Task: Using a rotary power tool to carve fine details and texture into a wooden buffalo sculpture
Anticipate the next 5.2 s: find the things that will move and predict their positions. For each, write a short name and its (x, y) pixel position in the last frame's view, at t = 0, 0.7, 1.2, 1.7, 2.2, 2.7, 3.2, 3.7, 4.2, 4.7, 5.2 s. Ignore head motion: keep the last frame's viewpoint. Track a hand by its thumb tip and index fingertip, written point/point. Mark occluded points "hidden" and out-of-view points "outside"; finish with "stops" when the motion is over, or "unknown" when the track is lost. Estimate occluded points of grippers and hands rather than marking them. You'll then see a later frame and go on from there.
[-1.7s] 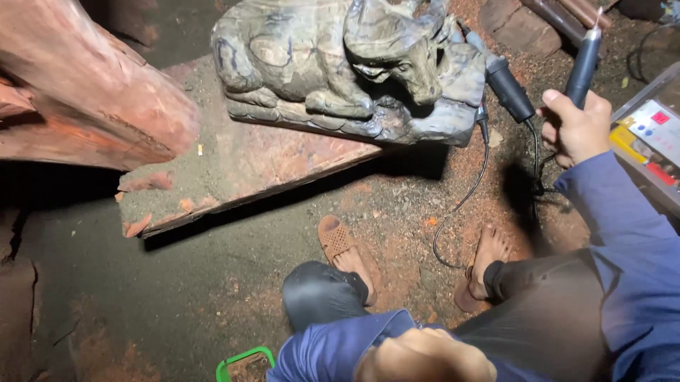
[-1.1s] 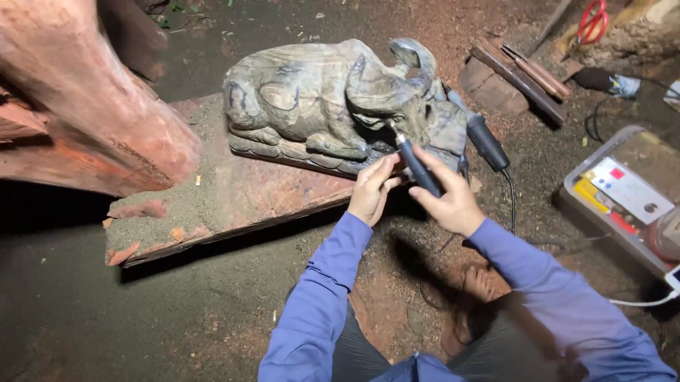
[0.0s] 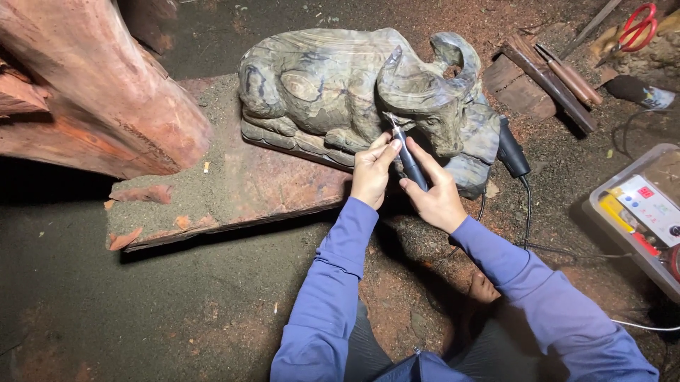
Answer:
slim dark rotary carving tool: (409, 162) (422, 166) (430, 165) (430, 161) (433, 165) (430, 167) (429, 164) (430, 163) (437, 161) stops
left hand: (401, 142)/(402, 137) (411, 151)/(411, 144) (420, 149)/(420, 143) (419, 145)/(419, 140) (424, 148)/(424, 143) (419, 152)/(420, 146) (418, 146)/(419, 141) (419, 145)/(419, 140) (420, 144)/(425, 140) stops
right hand: (401, 184)/(407, 143) (416, 186)/(420, 148) (421, 183)/(429, 145) (422, 183)/(430, 142) (422, 185)/(431, 145) (425, 186)/(426, 147) (423, 181)/(424, 141) (423, 180)/(422, 141) (440, 182)/(427, 140) stops

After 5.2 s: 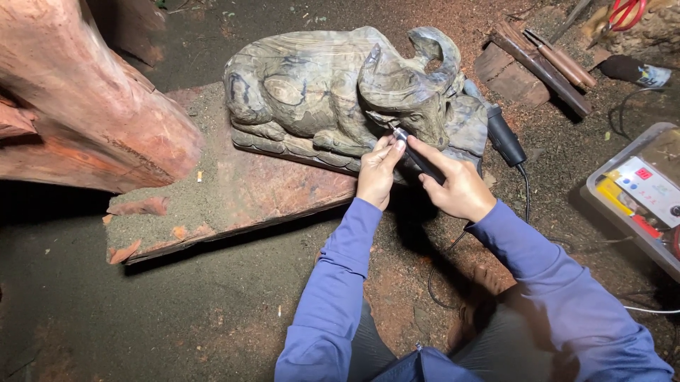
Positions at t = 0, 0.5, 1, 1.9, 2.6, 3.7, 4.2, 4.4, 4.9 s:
slim dark rotary carving tool: (420, 159) (422, 158) (422, 161) (414, 157) (420, 163) (420, 166) (418, 166) (421, 173) (402, 168)
right hand: (425, 178)/(408, 140) (427, 176)/(411, 139) (423, 179)/(412, 141) (416, 179)/(415, 136) (419, 185)/(415, 141) (415, 185)/(416, 147) (415, 186)/(411, 150) (415, 192)/(416, 152) (397, 186)/(411, 149)

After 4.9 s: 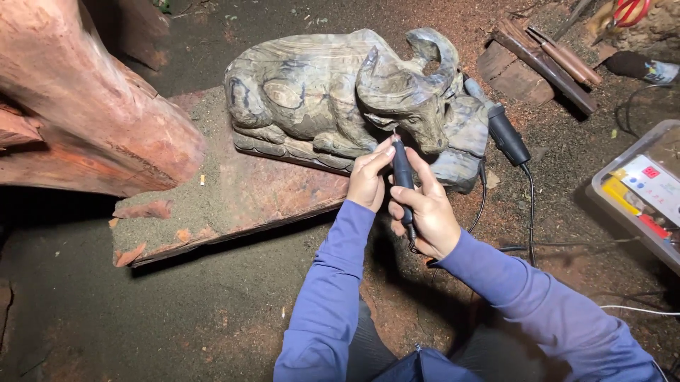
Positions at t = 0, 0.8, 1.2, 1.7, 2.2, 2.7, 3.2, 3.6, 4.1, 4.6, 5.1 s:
slim dark rotary carving tool: (403, 172) (417, 165) (419, 165) (430, 170) (535, 96) (503, 90) (487, 135) (512, 139) (519, 150) (518, 145) (501, 144)
wooden buffalo sculpture: (352, 104) (352, 104) (352, 104) (352, 104) (343, 101) (354, 107) (341, 121) (332, 124) (330, 114) stops
left hand: (393, 150)/(400, 146) (405, 149)/(409, 141) (406, 148)/(411, 141) (410, 156)/(415, 158) (375, 158)/(307, 141) (379, 153)/(305, 140) (348, 177)/(294, 146) (390, 188)/(366, 175) (401, 175)/(376, 165) (407, 168)/(381, 159) (418, 159)/(402, 157)
right hand: (397, 191)/(411, 153) (414, 187)/(417, 141) (413, 188)/(416, 145) (427, 191)/(437, 148) (508, 111)/(515, 104) (482, 96)/(487, 114) (461, 143)/(470, 157) (499, 158)/(506, 145) (505, 170)/(514, 154) (507, 160)/(528, 125) (491, 162)/(510, 126)

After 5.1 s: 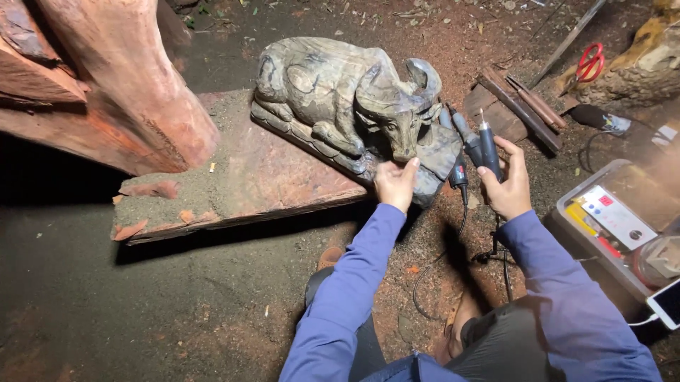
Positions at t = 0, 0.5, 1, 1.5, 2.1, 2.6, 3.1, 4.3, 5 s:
slim dark rotary carving tool: (490, 154) (460, 161) (459, 146) (455, 144) (515, 142) (479, 130) (493, 146) (496, 204) (510, 196)
wooden buffalo sculpture: (351, 112) (351, 112) (351, 112) (351, 112) (351, 112) (359, 122) (363, 126) (381, 128) (376, 135)
left hand: (419, 163)/(404, 162) (454, 151)/(459, 149) (447, 141)/(448, 137) (447, 139)/(449, 135) (398, 139)/(390, 143) (375, 114)/(360, 114) (386, 122)/(363, 108) (386, 130)/(379, 128) (465, 217)/(466, 200)
right hand: (481, 169)/(498, 139) (466, 178)/(458, 149) (470, 165)/(451, 136) (469, 160)/(450, 133) (488, 163)/(497, 156) (461, 136)/(467, 147) (471, 156)/(476, 165) (471, 198)/(471, 199) (499, 221)/(516, 193)

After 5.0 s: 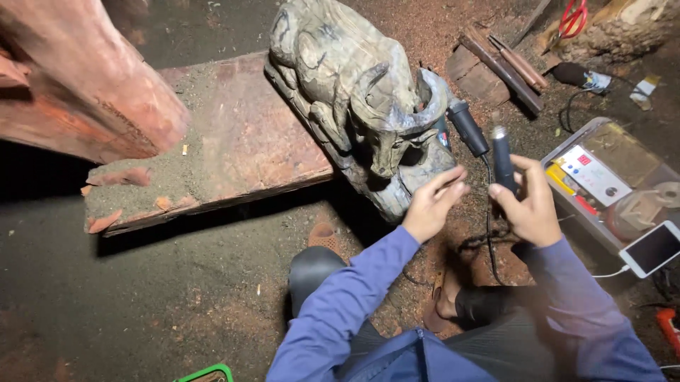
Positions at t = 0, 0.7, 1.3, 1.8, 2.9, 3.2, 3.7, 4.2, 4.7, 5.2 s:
slim dark rotary carving tool: (503, 163) (454, 173) (450, 171) (451, 169) (452, 170) (454, 171) (455, 168) (460, 179) (455, 180) (461, 182)
left hand: (460, 188)/(458, 170) (434, 169)/(445, 163) (432, 167)/(442, 160) (432, 166)/(441, 161) (437, 166)/(445, 161) (438, 167)/(444, 162) (436, 164)/(442, 159) (447, 176)/(451, 171) (441, 169)/(442, 162) (448, 174)/(447, 163)
right hand: (492, 189)/(508, 160) (478, 199)/(445, 165) (473, 196)/(444, 162) (473, 196)/(445, 161) (475, 195)/(447, 159) (477, 194)/(448, 160) (476, 192)/(448, 157) (480, 207)/(459, 171) (457, 195)/(447, 171) (464, 196)/(455, 175)

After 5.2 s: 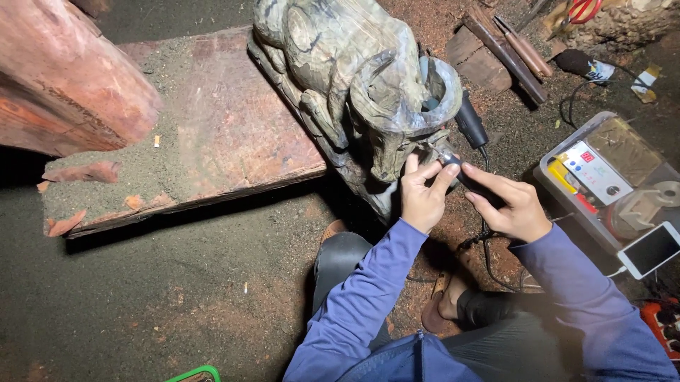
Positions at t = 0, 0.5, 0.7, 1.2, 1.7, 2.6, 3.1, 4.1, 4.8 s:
slim dark rotary carving tool: (469, 178) (469, 178) (470, 178) (469, 178) (463, 175) (461, 178) (455, 178) (451, 182) (494, 188)
left hand: (455, 169)/(454, 157) (451, 170)/(453, 161) (453, 170)/(456, 164) (452, 168)/(456, 165) (445, 167)/(448, 159) (446, 168)/(447, 158) (440, 168)/(443, 161) (442, 169)/(442, 161) (460, 215)/(455, 215)
right hand: (471, 194)/(464, 171) (472, 192)/(463, 171) (474, 192)/(466, 173) (473, 193)/(464, 172) (466, 189)/(457, 170) (465, 191)/(456, 172) (456, 196)/(450, 171) (452, 198)/(451, 171) (488, 212)/(513, 178)

